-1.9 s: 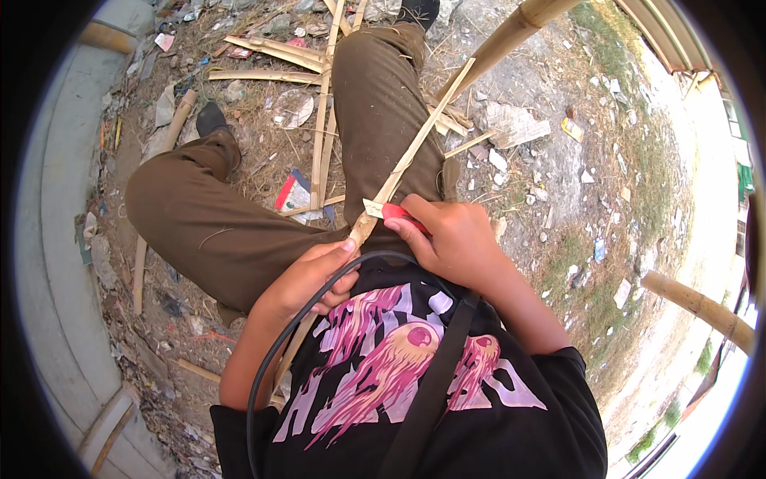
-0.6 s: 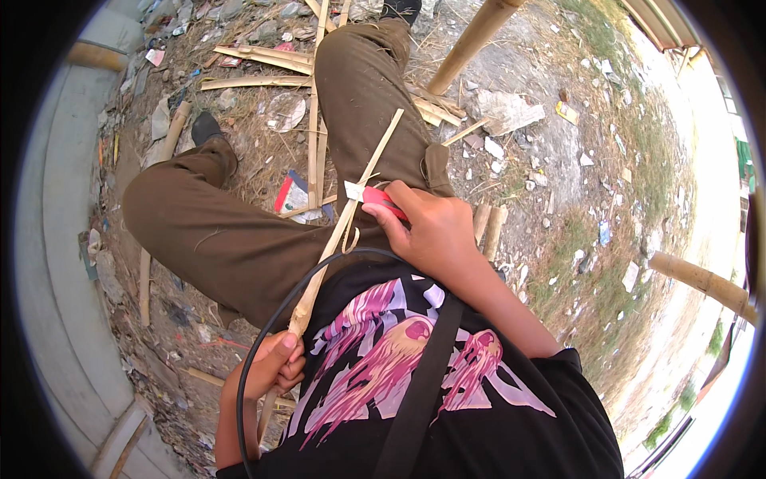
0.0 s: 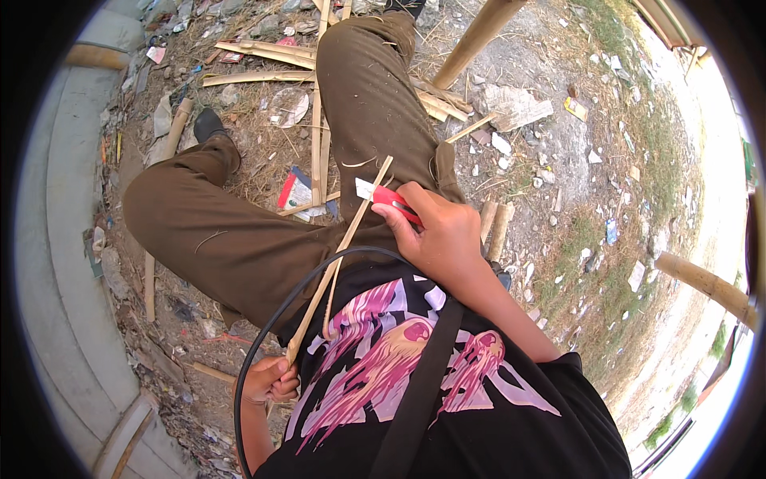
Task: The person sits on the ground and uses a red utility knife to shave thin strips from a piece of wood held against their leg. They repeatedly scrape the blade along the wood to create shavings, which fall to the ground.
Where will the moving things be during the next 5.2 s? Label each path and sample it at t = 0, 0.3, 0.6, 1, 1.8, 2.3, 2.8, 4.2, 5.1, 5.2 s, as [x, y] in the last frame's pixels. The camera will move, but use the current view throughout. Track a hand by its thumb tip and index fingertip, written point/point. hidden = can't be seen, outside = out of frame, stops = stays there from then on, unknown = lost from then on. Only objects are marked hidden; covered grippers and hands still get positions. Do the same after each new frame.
red utility knife: [388, 198] [392, 201] [386, 204] [416, 174] [466, 131] [452, 128] [428, 78] [433, 151] [400, 190] [401, 192]
long bamboo strip with a knot: [297, 340] [302, 342] [305, 343] [325, 257] [283, 293] [381, 181] [351, 201] [295, 335] [367, 195] [368, 196]
left hand: [281, 358]/[281, 380] [288, 357]/[289, 375] [292, 356]/[294, 374] [339, 266]/[317, 234] [281, 306]/[295, 320] [358, 189]/[371, 213] [341, 230]/[352, 233] [286, 350]/[291, 368] [377, 200]/[367, 207] [374, 205]/[369, 211]
right hand: [379, 210]/[407, 208] [384, 213]/[409, 209] [380, 215]/[407, 210] [401, 183]/[425, 179] [466, 140]/[455, 154] [423, 125]/[405, 131] [424, 57]/[415, 76] [419, 159]/[430, 166] [397, 203]/[412, 195] [398, 205]/[412, 198]

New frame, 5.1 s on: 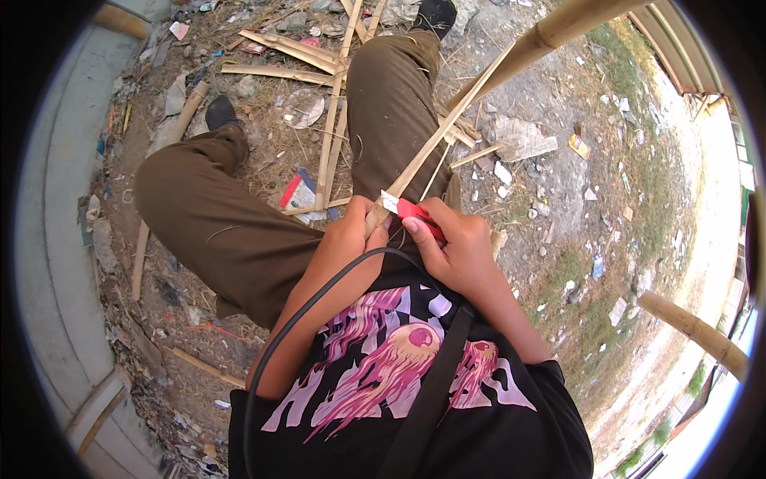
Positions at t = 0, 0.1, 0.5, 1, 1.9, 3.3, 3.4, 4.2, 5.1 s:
red utility knife: [410, 212] [411, 214] [407, 218] [409, 214] [462, 170] [410, 191] [407, 192] [415, 212] [408, 213]
long bamboo strip with a knot: [378, 212] [379, 213] [378, 215] [345, 257] [341, 216] [379, 196] [376, 198] [384, 200] [376, 221]
left hand: [387, 218]/[376, 223] [384, 223]/[377, 227] [374, 230]/[370, 231] [338, 277]/[333, 279] [342, 224]/[336, 228] [365, 228]/[361, 217] [366, 227]/[361, 218] [377, 229]/[361, 242] [368, 256]/[356, 270]
right hand: [407, 224]/[421, 218] [407, 227]/[420, 221] [395, 230]/[414, 225] [399, 223]/[417, 217] [458, 182]/[455, 193] [397, 201]/[422, 209] [396, 201]/[422, 209] [404, 221]/[424, 223] [396, 219]/[421, 221]

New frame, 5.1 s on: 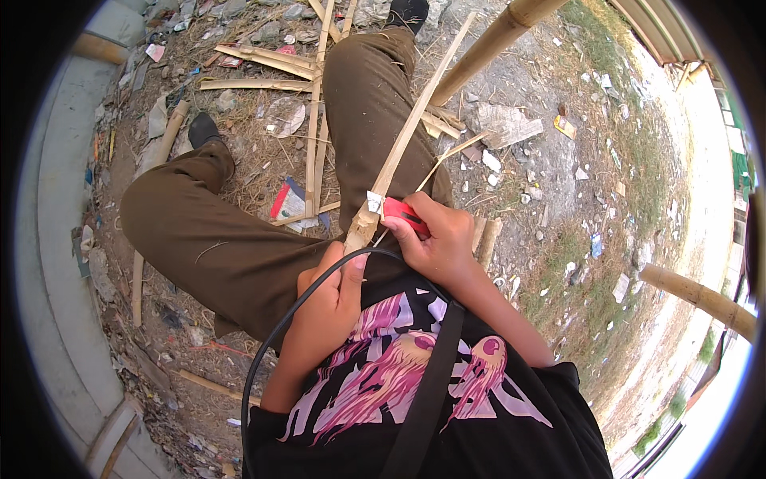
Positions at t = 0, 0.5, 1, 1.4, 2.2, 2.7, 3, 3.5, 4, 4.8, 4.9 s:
red utility knife: [397, 211] [433, 177] [396, 204] [390, 210] [389, 225] [388, 220] [381, 206] [446, 131] [384, 206] [393, 192] [404, 183]
long bamboo strip with a knot: [365, 222] [322, 250] [377, 188] [375, 189] [367, 205] [361, 202] [353, 213] [337, 271] [347, 229] [334, 227] [343, 231]
left hand: [361, 258]/[351, 273] [319, 279]/[325, 265] [359, 215]/[381, 233] [364, 227]/[371, 233] [361, 240]/[360, 224] [358, 245]/[349, 249] [355, 245]/[345, 249] [333, 292]/[327, 301] [332, 254]/[339, 272] [326, 243]/[318, 271] [334, 246]/[323, 275]
right hand: [385, 218]/[412, 217] [426, 183]/[434, 188] [386, 220]/[409, 217] [375, 221]/[400, 216] [375, 239]/[404, 232] [375, 234]/[404, 230] [369, 218]/[398, 219] [442, 137]/[446, 159] [384, 220]/[410, 216] [394, 202]/[421, 198] [400, 195]/[426, 190]

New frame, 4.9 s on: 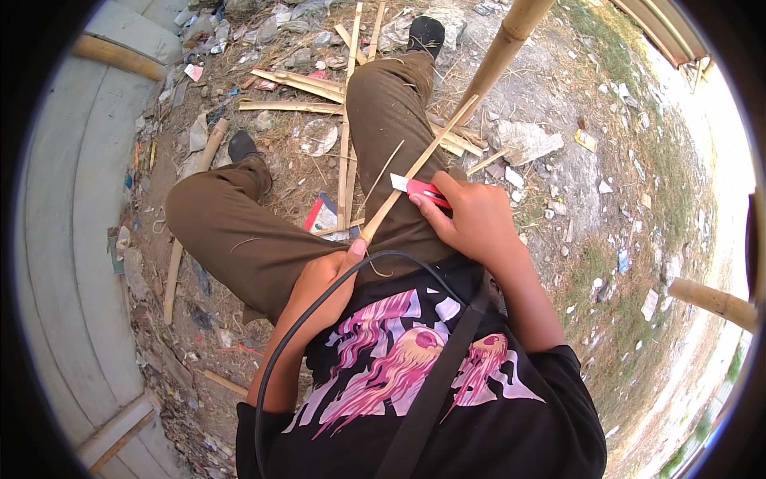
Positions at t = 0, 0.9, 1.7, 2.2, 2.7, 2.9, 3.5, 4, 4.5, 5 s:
red utility knife: [420, 189] [416, 183] [408, 201] [396, 204] [415, 179] [400, 179] [436, 166] [404, 197] [397, 202] [397, 197]
long bamboo strip with a knot: [366, 235] [359, 249] [382, 212] [367, 218] [317, 300] [303, 308] [279, 275] [380, 191] [370, 205] [354, 241]
left hand: [357, 246]/[347, 275] [351, 263]/[339, 291] [376, 222]/[360, 256] [357, 232]/[346, 258] [303, 311]/[300, 342] [291, 318]/[285, 353] [273, 287]/[277, 318] [372, 205]/[361, 224] [362, 219]/[350, 239] [343, 260]/[336, 271]
right hand: [416, 200]/[441, 197] [407, 195]/[429, 199] [403, 207]/[429, 209] [390, 213]/[418, 211] [408, 184]/[431, 192] [395, 188]/[421, 194] [429, 177]/[441, 193] [401, 205]/[426, 206] [391, 213]/[419, 214] [391, 207]/[421, 211]

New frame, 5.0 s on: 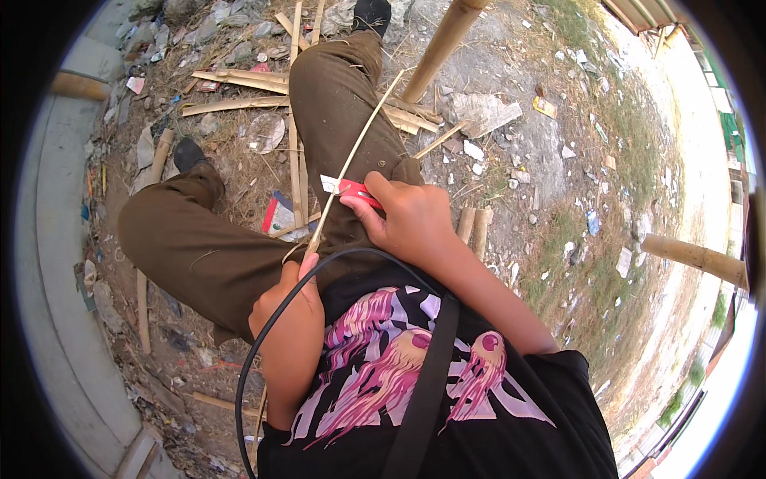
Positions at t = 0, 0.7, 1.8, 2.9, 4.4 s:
red utility knife: [353, 190] [343, 205] [400, 129] [380, 144] [415, 120]
long bamboo strip with a knot: [314, 243] [293, 293] [302, 287] [339, 210] [264, 390]
left hand: [305, 266]/[300, 277] [289, 307]/[286, 324] [299, 298]/[290, 318] [327, 221]/[335, 254] [259, 398]/[273, 419]
right hand: [348, 202]/[380, 202] [341, 217]/[374, 212] [393, 131]/[398, 142] [371, 140]/[383, 155] [404, 128]/[409, 139]

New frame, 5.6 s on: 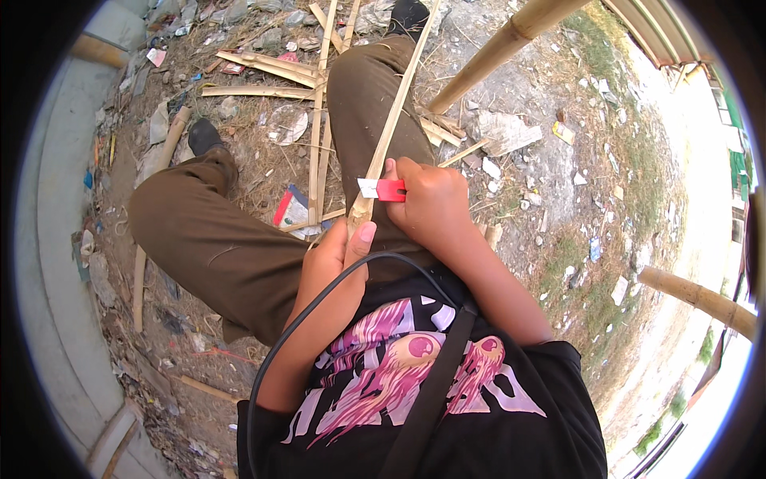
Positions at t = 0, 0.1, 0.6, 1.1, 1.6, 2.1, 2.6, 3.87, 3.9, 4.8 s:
red utility knife: [389, 190] [391, 192] [397, 192] [422, 155] [392, 176] [391, 173] [405, 131] [400, 182] [399, 182] [419, 126]
long bamboo strip with a knot: [360, 212] [362, 210] [365, 211] [374, 244] [356, 227] [350, 231] [339, 276] [367, 222] [366, 223] [302, 357]
left hand: [367, 224]/[369, 243] [370, 221]/[372, 239] [374, 225]/[372, 246] [381, 264]/[370, 280] [364, 242]/[354, 265] [358, 252]/[348, 268] [347, 293]/[335, 307] [369, 236]/[361, 270] [368, 239]/[360, 273] [309, 370]/[304, 373]
right hand: [387, 169]/[406, 188] [386, 171]/[407, 189] [389, 170]/[405, 190] [407, 147]/[418, 156] [387, 160]/[401, 174] [386, 156]/[401, 174] [401, 141]/[407, 136] [396, 171]/[409, 181] [397, 170]/[409, 181] [413, 137]/[418, 145]

